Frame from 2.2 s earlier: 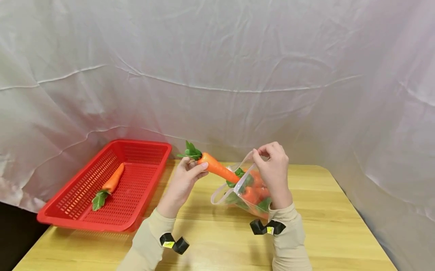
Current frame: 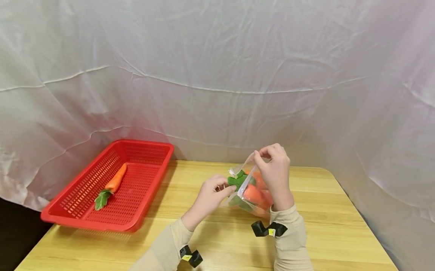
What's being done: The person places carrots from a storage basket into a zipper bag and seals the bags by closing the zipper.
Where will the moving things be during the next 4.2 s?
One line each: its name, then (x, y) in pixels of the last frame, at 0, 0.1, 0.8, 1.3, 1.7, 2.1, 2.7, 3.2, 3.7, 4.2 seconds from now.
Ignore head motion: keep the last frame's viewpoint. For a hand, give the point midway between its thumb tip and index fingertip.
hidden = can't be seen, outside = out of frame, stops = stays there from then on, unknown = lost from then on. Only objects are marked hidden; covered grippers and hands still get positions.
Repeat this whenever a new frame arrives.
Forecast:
orange carrot with green leaves: (254, 193) (255, 194) (243, 179) (254, 188) (253, 189) (255, 188) (256, 188) (254, 191) (254, 191) hidden
left hand: (234, 190) (234, 193) (224, 173) (231, 179) (231, 181) (233, 182) (234, 186) (228, 182) (216, 175) unknown

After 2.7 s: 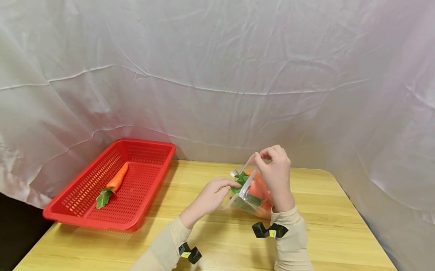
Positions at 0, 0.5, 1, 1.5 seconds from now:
left hand: (235, 187) (229, 182) (217, 175) unknown

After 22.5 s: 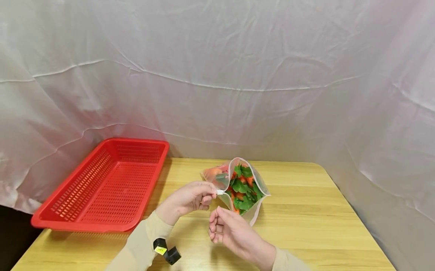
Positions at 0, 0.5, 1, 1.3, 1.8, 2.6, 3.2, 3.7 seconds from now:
right hand: (215, 213) (220, 196) (225, 195) (228, 195) (231, 194) (233, 192) (237, 188) (240, 186)

